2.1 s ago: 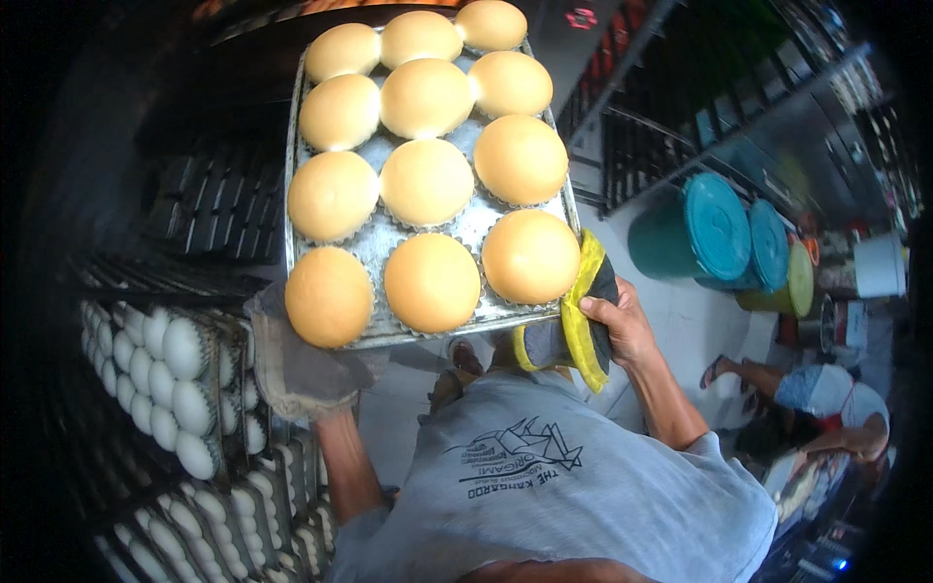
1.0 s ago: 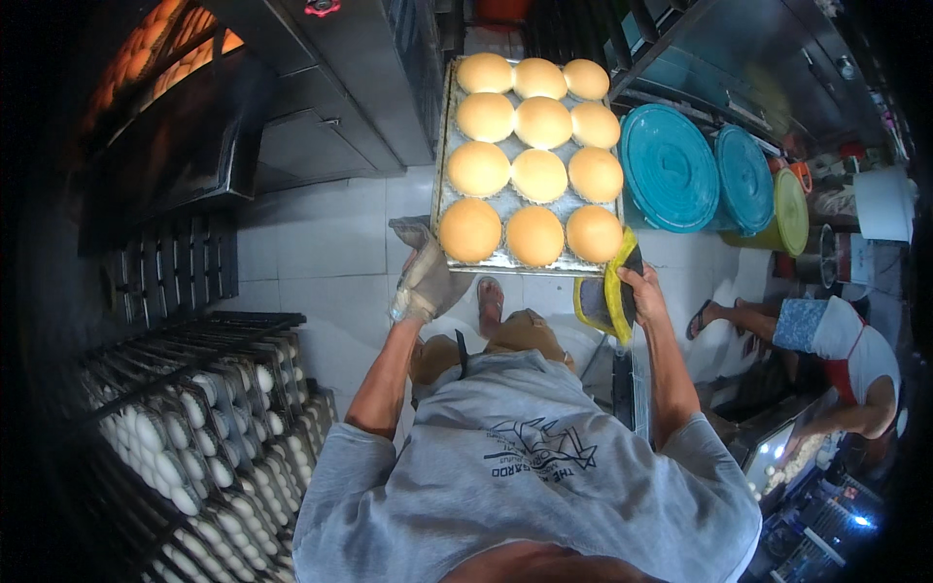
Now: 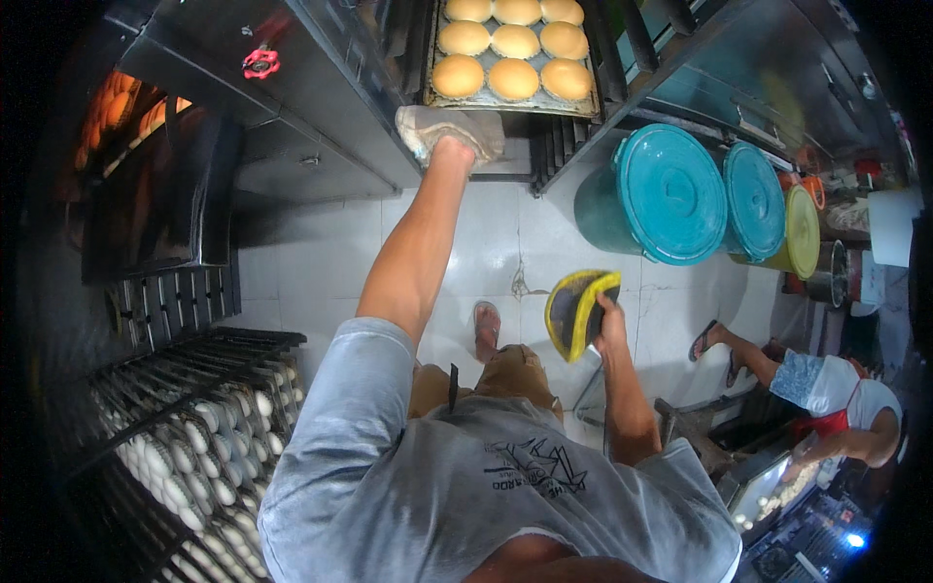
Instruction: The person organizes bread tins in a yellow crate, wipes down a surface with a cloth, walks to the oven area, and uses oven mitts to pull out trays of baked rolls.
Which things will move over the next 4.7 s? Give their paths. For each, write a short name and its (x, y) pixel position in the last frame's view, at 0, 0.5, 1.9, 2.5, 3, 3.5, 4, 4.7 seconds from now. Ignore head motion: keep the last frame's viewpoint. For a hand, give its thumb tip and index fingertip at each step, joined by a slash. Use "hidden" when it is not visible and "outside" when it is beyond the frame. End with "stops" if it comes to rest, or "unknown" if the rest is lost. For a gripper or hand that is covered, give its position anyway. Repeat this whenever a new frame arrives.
metal tray of baked rolls: (513, 41) (498, 15) stops
metal tray of baked rolls: hidden hidden (116, 105) (102, 155) (106, 227) (152, 360) (359, 330) (511, 215)
yellow-edged dark pot holder: (580, 310) (549, 307) (140, 137) (152, 183) (190, 280) (292, 437) (503, 484) (598, 362)
grey cloth pot holder: (450, 134) (441, 247) (128, 130) hidden hidden hidden hidden hidden
left hand: (472, 108)/(469, 108) (452, 247)/(451, 239) (126, 124)/(121, 123) unknown
right hand: (598, 294)/(593, 287) (578, 289)/(564, 274) (133, 99)/(135, 105) (137, 144)/(142, 142) (169, 247)/(170, 229) (278, 438)/(268, 384) (502, 481)/(506, 441) (606, 345)/(603, 321)

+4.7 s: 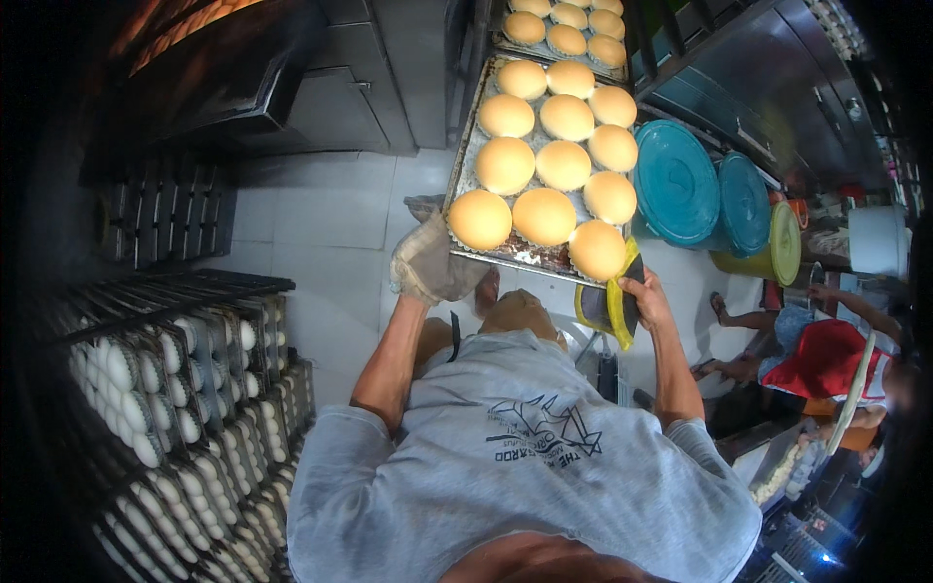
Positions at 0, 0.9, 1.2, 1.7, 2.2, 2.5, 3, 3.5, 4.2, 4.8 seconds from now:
metal tray of baked rolls: (551, 163) (563, 114) (562, 91) (546, 91) stops
metal tray of baked rolls: hidden hidden hidden hidden (167, 59) (167, 59) (184, 59) (190, 53) (174, 80) (169, 155)
yellow-edged dark pot holder: (612, 299) (618, 246) (616, 302) (542, 248) (296, 88) (272, 113) (223, 106) (212, 74) (241, 97) (284, 204)
grey cloth pot holder: hidden (474, 197) (486, 169) (471, 218) (211, 187) (154, 151) (182, 84) (193, 80) (160, 158) (188, 298)
right hand: (620, 281)/(617, 264) (633, 223)/(639, 216) (631, 284)/(627, 282) (558, 223)/(554, 227) (287, 100)/(290, 79) (257, 126)/(256, 110) (221, 91)/(235, 89) (209, 49)/(205, 58) (235, 68)/(238, 69) (277, 183)/(286, 170)

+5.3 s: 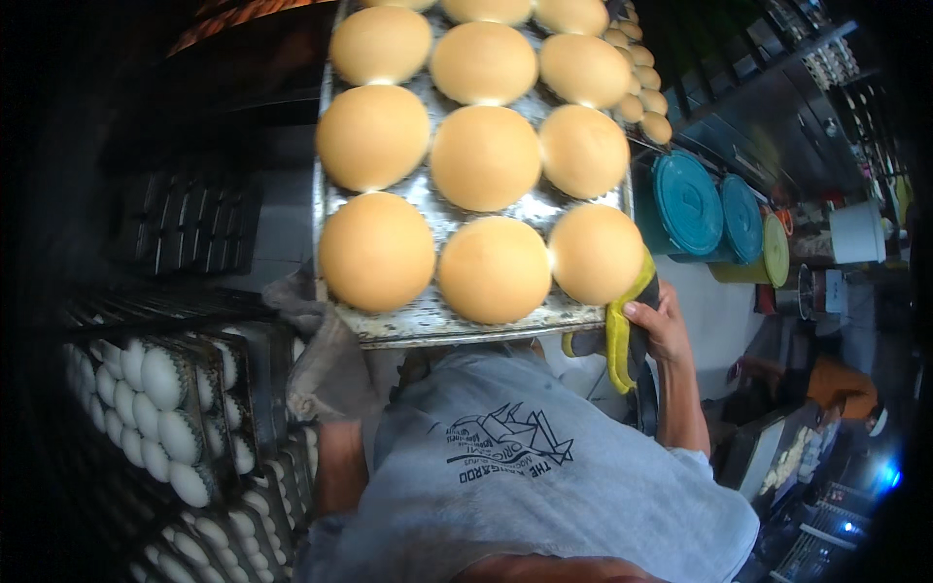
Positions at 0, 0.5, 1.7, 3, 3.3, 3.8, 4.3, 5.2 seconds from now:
metal tray of baked rolls: (481, 163) (641, 186) (637, 53) (638, 43) stops
yellow-edged dark pot holder: (622, 328) (689, 332) (683, 241) hidden hidden hidden outside (368, 85)
grey cloth pot holder: (324, 357) (518, 281) (582, 98) (381, 363) (388, 350) (387, 330) (393, 367) (392, 380)
left hand: (347, 341)/(341, 320) (549, 279)/(557, 255) (599, 94)/(588, 75) (384, 312)/(376, 312) (389, 318)/(380, 315) (393, 329)/(384, 321) (402, 361)/(391, 356) (393, 382)/(376, 377)
right hand: (627, 308)/(617, 275) (701, 313)/(695, 299) (694, 221)/(687, 217) unknown

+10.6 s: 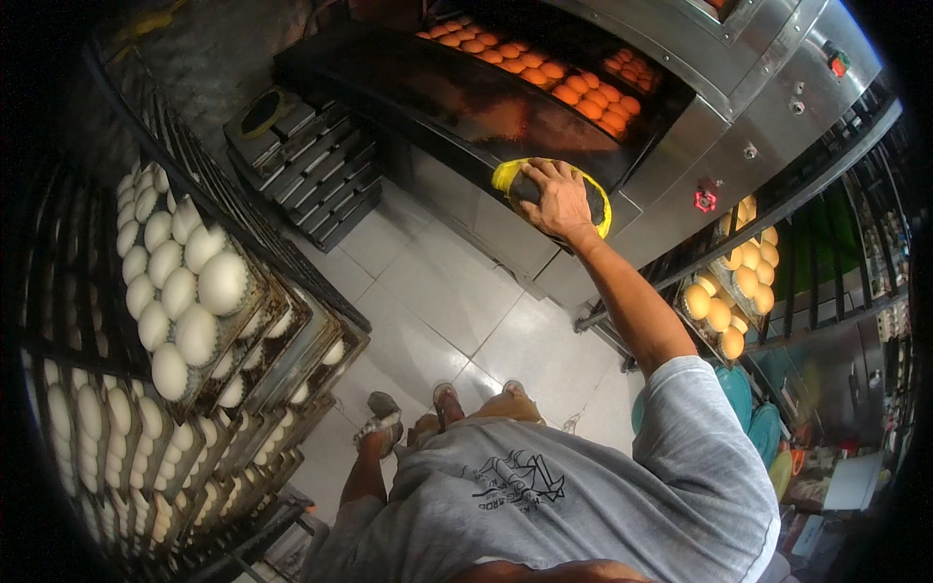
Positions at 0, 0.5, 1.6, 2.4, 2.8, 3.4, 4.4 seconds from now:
grey cloth pot holder: (380, 423) (382, 421) (382, 421) (391, 415) (388, 429) (394, 398) (414, 217)
left hand: (386, 426)/(380, 427) (388, 427)/(381, 420) (388, 441)/(382, 433) (396, 421)/(389, 412) (396, 437)/(389, 426) (404, 400)/(398, 395) (416, 214)/(410, 201)
right hand: (528, 203)/(527, 165) (528, 200)/(527, 163) (527, 197)/(527, 165) (516, 174)/(540, 144) (524, 168)/(540, 147) (768, 94)/(775, 96) unknown

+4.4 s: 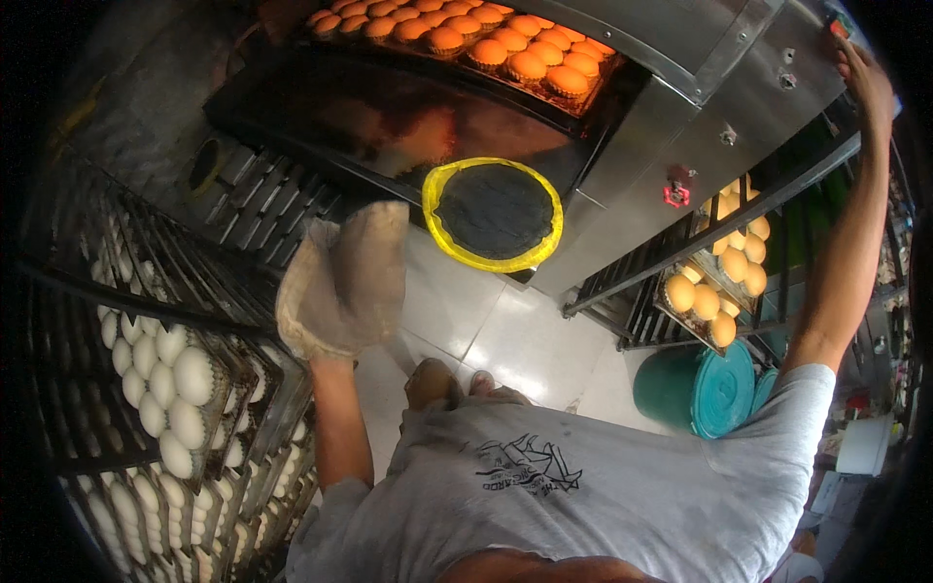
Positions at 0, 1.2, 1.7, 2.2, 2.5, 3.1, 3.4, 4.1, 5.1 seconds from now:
metal tray of baked rolls: (542, 61) (546, 67) (545, 81) (527, 72) (504, 94) (459, 161) (449, 253) (660, 387) (675, 357)
yellow-edged dark pot holder: (493, 213) (493, 213) (489, 215) (549, 143) (546, 164) (538, 298) (556, 411) (661, 528) (695, 467)
grey cloth pot holder: (343, 281) (439, 65) (464, 66) (430, 65) (377, 109) (307, 251) (294, 398) (503, 459) (583, 422)
left hand: (342, 280)/(338, 263) (446, 79)/(441, 73) (489, 61)/(482, 57) (456, 61)/(444, 63) (407, 100)/(395, 85) (340, 231)/(323, 195) (332, 388)/(299, 343) (507, 441)/(526, 449) (594, 409)/(602, 408)

